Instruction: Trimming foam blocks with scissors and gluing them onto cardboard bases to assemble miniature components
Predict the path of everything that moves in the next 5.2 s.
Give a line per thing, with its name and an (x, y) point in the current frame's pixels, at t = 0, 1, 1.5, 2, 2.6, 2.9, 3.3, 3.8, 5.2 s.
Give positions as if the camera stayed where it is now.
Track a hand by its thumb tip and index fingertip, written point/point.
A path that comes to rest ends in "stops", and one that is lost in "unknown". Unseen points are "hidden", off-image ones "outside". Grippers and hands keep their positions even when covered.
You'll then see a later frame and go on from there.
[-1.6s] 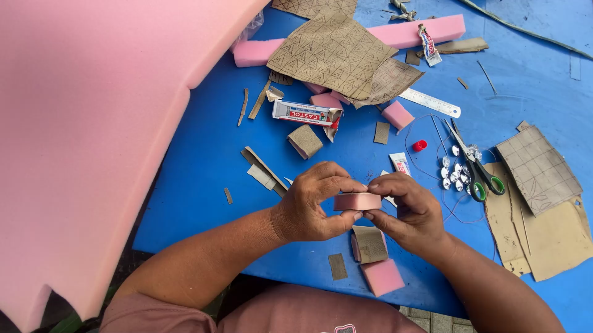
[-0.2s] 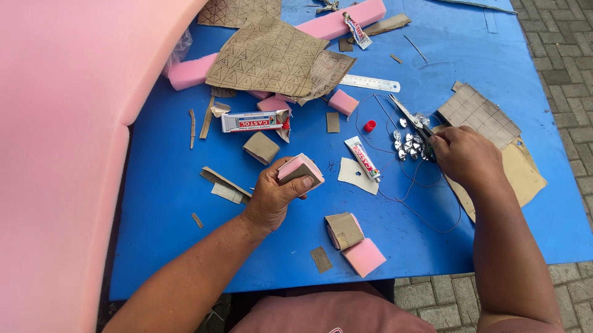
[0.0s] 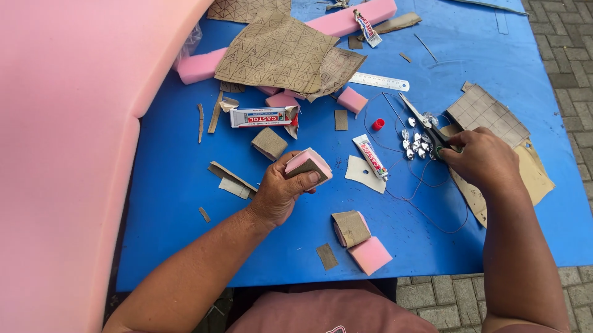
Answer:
pink foam block with brown backing: (309, 169) (302, 165) (301, 163) (303, 167) (304, 170) (307, 173) (308, 175) (310, 176) (312, 182)
black and green scissors: (429, 130) (369, 178) (341, 179) (345, 184) (342, 186) (341, 186) (340, 186) stops
left hand: (316, 176)/(316, 155) (312, 171)/(308, 156) (313, 172)/(308, 157) (315, 176)/(311, 160) (315, 182)/(317, 163) (320, 185)/(320, 166) (321, 186)/(321, 169) (323, 187)/(324, 172) (325, 183)/(320, 172)
right hand: (444, 148)/(449, 143) (368, 225)/(373, 202) (352, 221)/(366, 195) (355, 224)/(371, 200) (359, 222)/(372, 205) (348, 227)/(366, 203) (346, 228)/(365, 204) (344, 231)/(364, 205) (341, 227)/(359, 202)

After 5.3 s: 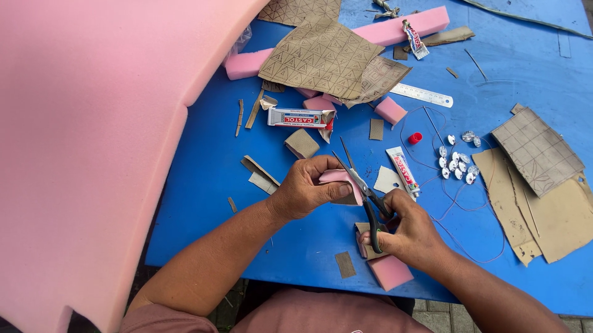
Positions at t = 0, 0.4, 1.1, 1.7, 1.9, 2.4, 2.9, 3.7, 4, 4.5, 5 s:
pink foam block with brown backing: (341, 186) (342, 188) (343, 189) (350, 185) (358, 189) (378, 192) (364, 196) (328, 157) (351, 130) (380, 133) (366, 126)
black and green scissors: (365, 191) (365, 192) (364, 192) (397, 170) (398, 169) (419, 170) (403, 182) (390, 171) (408, 159) (418, 157) (416, 155)
left hand: (354, 188)/(350, 176) (352, 189)/(350, 177) (357, 189)/(354, 177) (354, 187)/(357, 164) (355, 194)/(358, 171) (364, 201)/(368, 167) (371, 217)/(372, 182) (334, 154)/(332, 136) (359, 135)/(349, 116) (389, 136)/(380, 128) (374, 125)/(369, 117)
right hand: (363, 234)/(385, 214) (363, 232)/(385, 215) (361, 233)/(383, 215) (386, 208)/(384, 194) (394, 209)/(385, 188) (385, 200)/(401, 181) (378, 206)/(394, 185) (378, 213)/(382, 205) (387, 190)/(383, 188) (399, 189)/(389, 190) (398, 190)/(398, 187)

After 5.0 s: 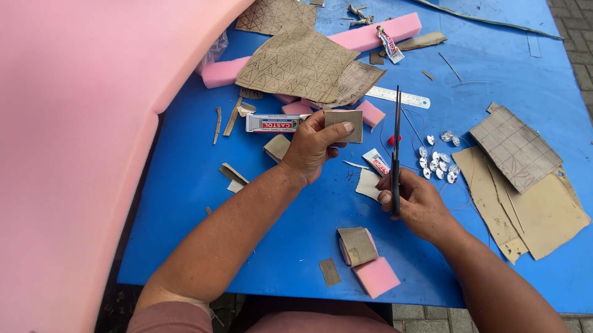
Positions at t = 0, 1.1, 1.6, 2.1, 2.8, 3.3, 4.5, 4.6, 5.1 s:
pink foam block with brown backing: (344, 127) (334, 138) stops
black and green scissors: (396, 155) (366, 166) (367, 167) (367, 167) stops
left hand: (351, 125)/(347, 118) (348, 141)/(342, 129) (353, 145)/(345, 133) (349, 144)/(343, 130) (351, 143)/(345, 131) stops
right hand: (378, 191)/(380, 189) (359, 209)/(380, 200) (356, 212)/(378, 202) (357, 210)/(378, 201) stops

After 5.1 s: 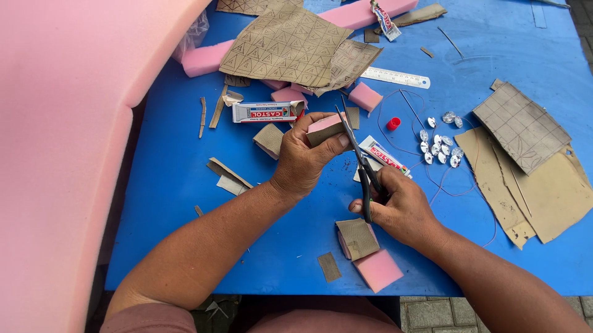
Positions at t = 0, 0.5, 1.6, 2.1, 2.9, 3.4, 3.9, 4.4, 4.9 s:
pink foam block with brown backing: (328, 131) (330, 131) (331, 132) (322, 123) (330, 133) (313, 118) (328, 132) (331, 139) (335, 144)
black and green scissors: (359, 158) (362, 155) (377, 154) (369, 161) (367, 157) stops
left hand: (347, 137)/(339, 121) (348, 135)/(340, 120) (345, 133)/(339, 119) (335, 120)/(325, 111) (342, 131)/(335, 117) (321, 113)/(313, 100) (343, 131)/(336, 116) (347, 135)/(341, 124) (347, 141)/(341, 129)
right hand: (352, 200)/(374, 194) (353, 195)/(375, 193) (365, 194)/(374, 191) (362, 204)/(377, 193) (361, 196)/(378, 192) (360, 203)/(375, 196) (359, 202)/(373, 194) stops

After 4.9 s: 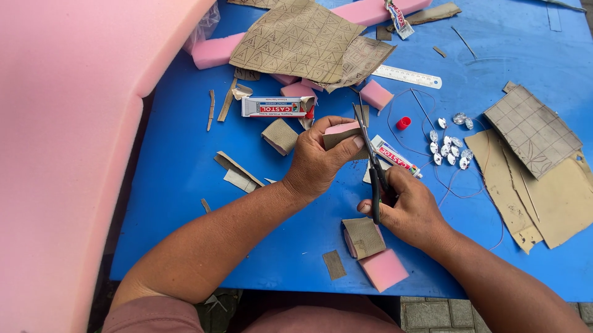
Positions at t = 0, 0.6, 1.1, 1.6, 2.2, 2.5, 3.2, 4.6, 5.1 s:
pink foam block with brown backing: (345, 141) (345, 141) (346, 144) (346, 145) (347, 146) (350, 146) (366, 151) (339, 126) (339, 129)
black and green scissors: (372, 158) (372, 157) (372, 159) (371, 157) (372, 155) (407, 140) (426, 132) (378, 158) (376, 158)
left hand: (357, 138)/(351, 126) (360, 138)/(354, 126) (360, 135)/(357, 127) (359, 135)/(356, 128) (363, 136)/(360, 128) (359, 136)/(361, 129) (368, 164)/(371, 138) (364, 137)/(356, 129) (362, 141)/(354, 133)
right hand: (362, 200)/(380, 193) (361, 202)/(380, 195) (359, 202)/(378, 194) (358, 201)/(378, 196) (359, 197)/(377, 197) (380, 183)/(387, 172) (391, 171)/(405, 157) (372, 203)/(397, 192) (370, 204)/(394, 192)

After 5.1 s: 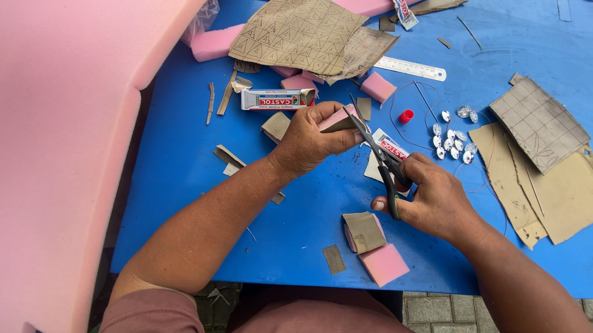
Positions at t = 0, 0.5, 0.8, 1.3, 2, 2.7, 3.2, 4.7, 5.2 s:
pink foam block with brown backing: (340, 122) (339, 123) (339, 122) (340, 125) (337, 121) (339, 125) (341, 128) (343, 137) (344, 138)

